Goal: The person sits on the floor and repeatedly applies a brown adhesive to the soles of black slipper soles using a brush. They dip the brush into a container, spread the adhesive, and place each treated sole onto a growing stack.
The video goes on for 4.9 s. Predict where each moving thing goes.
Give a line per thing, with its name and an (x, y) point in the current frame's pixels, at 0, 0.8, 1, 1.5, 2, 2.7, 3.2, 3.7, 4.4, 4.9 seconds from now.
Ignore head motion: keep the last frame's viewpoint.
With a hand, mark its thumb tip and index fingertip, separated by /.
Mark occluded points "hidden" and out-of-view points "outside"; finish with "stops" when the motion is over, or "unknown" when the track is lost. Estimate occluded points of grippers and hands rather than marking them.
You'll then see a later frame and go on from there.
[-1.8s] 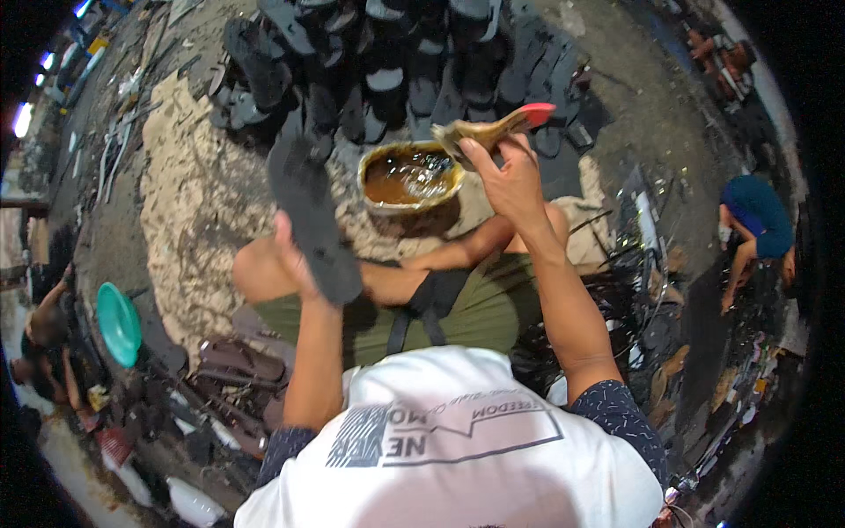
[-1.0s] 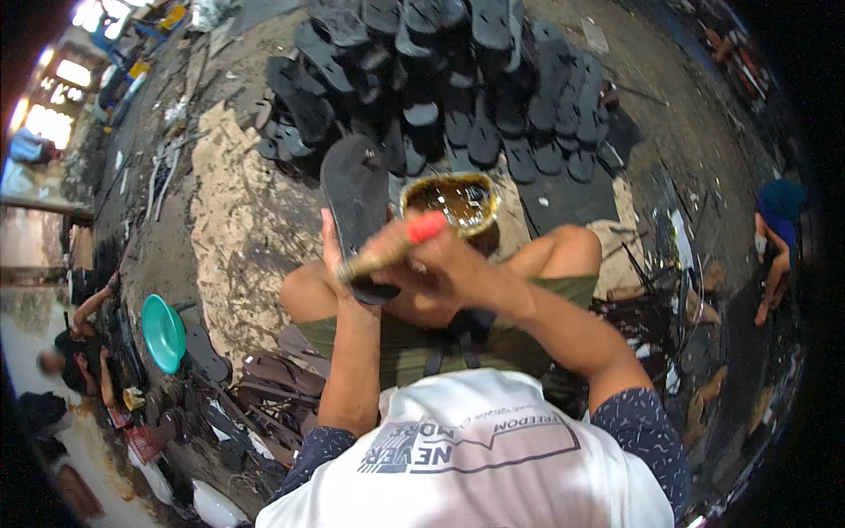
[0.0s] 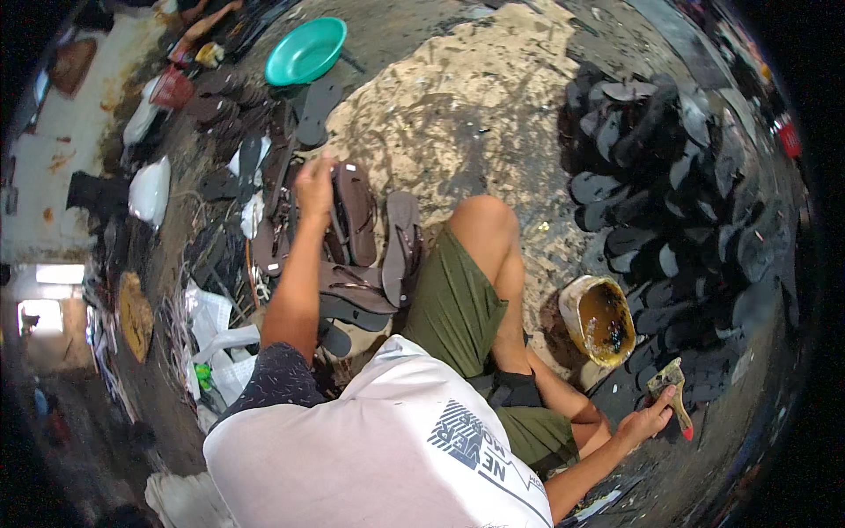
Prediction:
wooden glue brush with red tip: (675, 396) (623, 322) (646, 367) (639, 324) (664, 344) (629, 311) (595, 342) (658, 422) (683, 379) (617, 317)
black-soled flip-flop: hidden (404, 185) (495, 231) (555, 333) (531, 338) (601, 288) (609, 252) (724, 219) hidden hidden
black-soled flip-flop: hidden hidden hidden hidden hidden hidden hidden hidden (295, 177) (414, 184)
left hand: (330, 154)/(331, 159) (412, 149)/(406, 145) (489, 252)/(501, 209) (566, 269)/(591, 288) (529, 290)/(566, 309) (591, 243)/(620, 274) (603, 227)/(627, 264) (725, 187)/(731, 215) (342, 172)/(329, 172) (411, 159)/(416, 131)
right hand: (674, 388)/(663, 389) (614, 326)/(623, 325) (632, 362)/(642, 361) (608, 320)/(621, 306) (643, 330)/(644, 316) (589, 322)/(608, 312) (579, 345)/(595, 336) (643, 408)/(653, 395) (677, 377)/(667, 378) (607, 321)/(616, 322)

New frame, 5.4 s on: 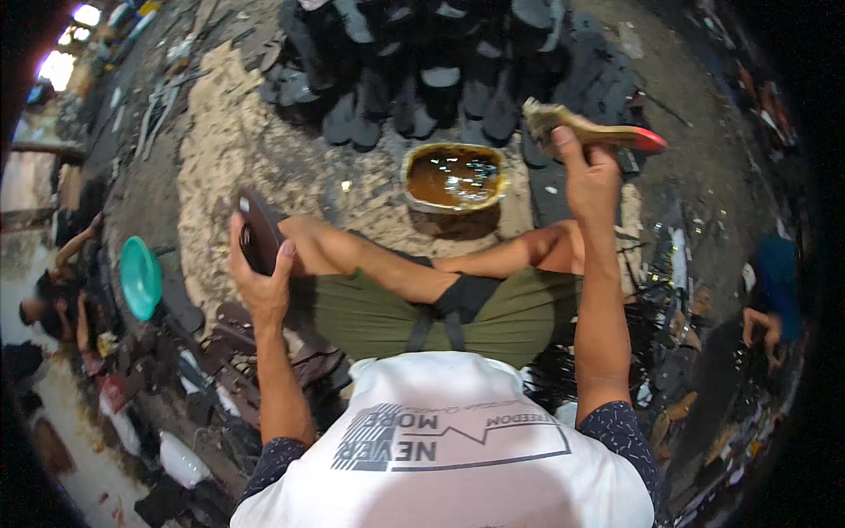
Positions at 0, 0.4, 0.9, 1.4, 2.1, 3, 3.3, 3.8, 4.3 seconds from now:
wooden glue brush with red tip: (589, 133) (379, 159) (401, 125) (453, 160) (428, 169) (418, 157) (506, 178) (604, 166) (537, 124)
black-soled flip-flop: (263, 244) (350, 258) (360, 253) (372, 289) (360, 183) (361, 177) (357, 126) hidden hidden
left hand: (289, 247)/(251, 225) (284, 246)/(328, 198) (279, 242)/(328, 198) (319, 279)/(376, 259) (308, 186)/(357, 163) (303, 174)/(355, 152) (313, 111)/(356, 96) (243, 112)/(274, 116) (238, 328)/(232, 337)
right hand: (548, 137)/(549, 129) (350, 199)/(349, 175) (358, 207)/(355, 178) (455, 172)/(464, 161) (395, 217)/(399, 188) (390, 198)/(383, 176) (468, 200)/(467, 180) (584, 161)/(583, 164) (517, 138)/(523, 150)

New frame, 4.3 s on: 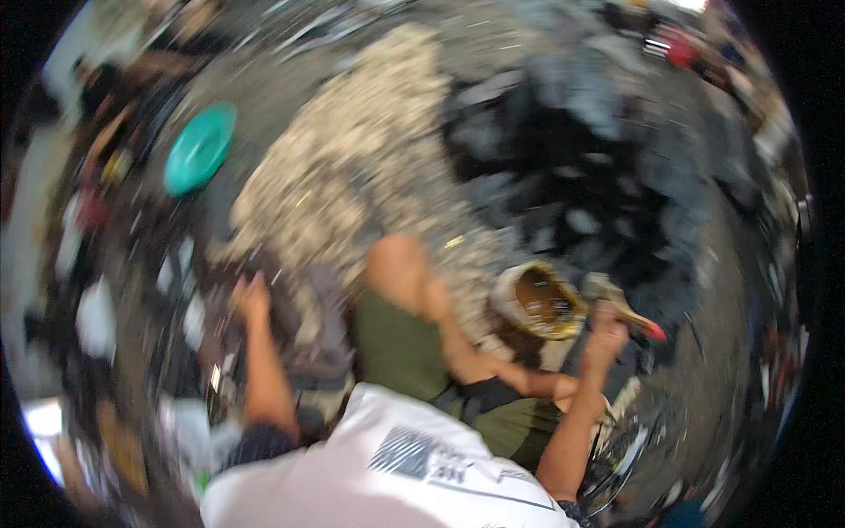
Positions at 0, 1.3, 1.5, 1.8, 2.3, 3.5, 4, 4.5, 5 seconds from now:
wooden glue brush with red tip: (623, 309) (555, 306) (585, 278) (597, 286) (575, 298) (566, 279) (658, 373) (625, 309) (589, 301)
black-soled flip-flop: hidden (486, 319) (493, 332) (479, 349) (506, 258) (514, 256) (651, 105) (656, 122) (656, 122)
black-soled flip-flop: hidden (349, 316) (349, 316) (349, 316) (349, 316) (349, 316) (349, 316) (349, 316) (339, 280)
left hand: (266, 272)/(251, 272) (482, 271)/(524, 273) (480, 272)/(523, 278) (470, 294)/(513, 309) (479, 222)/(527, 236) (494, 212)/(535, 235) (615, 76)/(613, 94) (306, 316)/(289, 305) (340, 291)/(329, 276)
right hand: (606, 310)/(599, 318) (531, 307)/(547, 290) (539, 294)/(552, 278) (574, 291)/(579, 280) (536, 310)/(548, 291) (536, 303)/(544, 280) (646, 363)/(650, 351) (612, 304)/(602, 302) (580, 310)/(572, 312)

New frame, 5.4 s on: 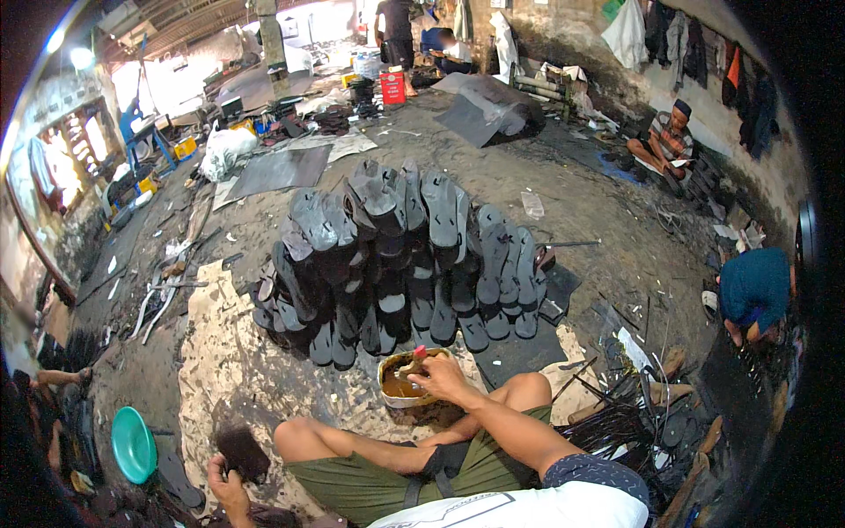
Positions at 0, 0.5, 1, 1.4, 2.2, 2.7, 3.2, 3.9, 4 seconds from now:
wooden glue brush with red tip: (413, 362) (477, 346) (459, 315) (372, 385) (407, 348) (456, 340) (399, 356) (388, 392) (386, 381)
black-soled flip-flop: (243, 455) (307, 470) (312, 427) (368, 405) (369, 419) (359, 413) (356, 366) (364, 368) (367, 371)
left hand: (236, 470)/(231, 458) (301, 452)/(258, 442) (294, 416)/(294, 403) (318, 422)/(353, 395) (330, 433)/(366, 401) (321, 444)/(360, 429) (317, 365)/(354, 345) (322, 367)/(374, 357) (324, 366)/(377, 358)
right hand: (415, 379)/(420, 371) (470, 355)/(477, 345) (436, 326)/(429, 327) (359, 407)/(356, 388) (399, 365)/(401, 355) (450, 358)/(450, 346) (382, 379)/(380, 363) (376, 406)/(369, 393) (378, 408)/(370, 396)

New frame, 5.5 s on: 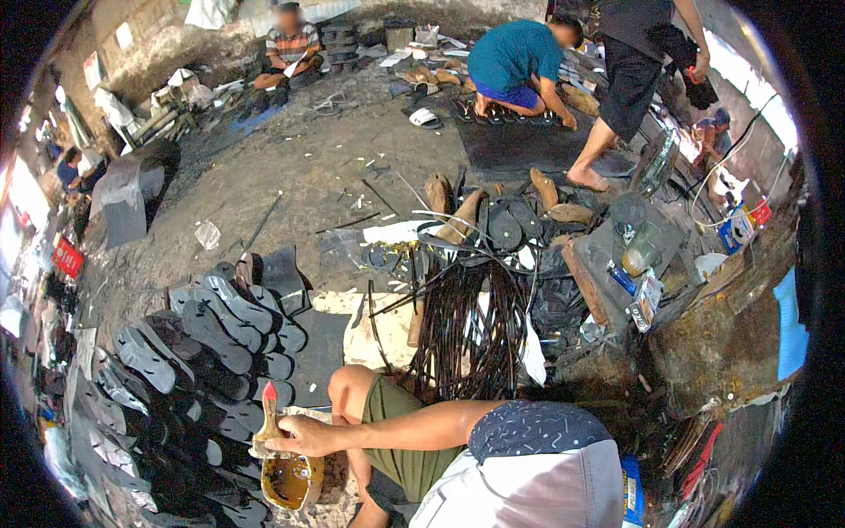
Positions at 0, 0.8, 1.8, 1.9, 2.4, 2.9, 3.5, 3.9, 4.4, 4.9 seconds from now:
wooden glue brush with red tip: (268, 425) (270, 440) (280, 474) (264, 471) (228, 420) (264, 442) (261, 449) (258, 449) (263, 439) (267, 437)
left hand: (367, 455)/(356, 438) outside outside outside outside (218, 447)/(180, 424) (372, 445)/(336, 417) (224, 447)/(192, 430) (156, 469)/(134, 459) (143, 476)/(124, 469)
right hand: (267, 444)/(275, 442) (276, 459)/(275, 454) (288, 479)/(284, 469) (276, 477)/(270, 469) (237, 440)/(232, 434) (273, 460)/(275, 452) (268, 468)/(274, 459) (271, 471)/(268, 458) (275, 470)/(268, 463) (276, 465)/(271, 455)

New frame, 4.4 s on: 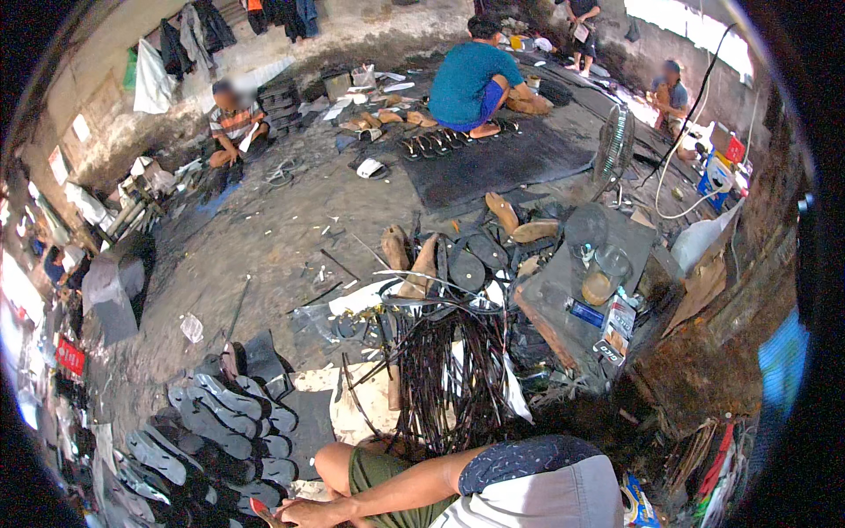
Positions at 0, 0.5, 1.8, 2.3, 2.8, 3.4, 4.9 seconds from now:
wooden glue brush with red tip: (268, 516) (274, 513) outside outside (288, 516) (278, 500) outside
right hand: outside outside/(282, 527) outside outside outside/(297, 521) (286, 513)/(293, 507) outside

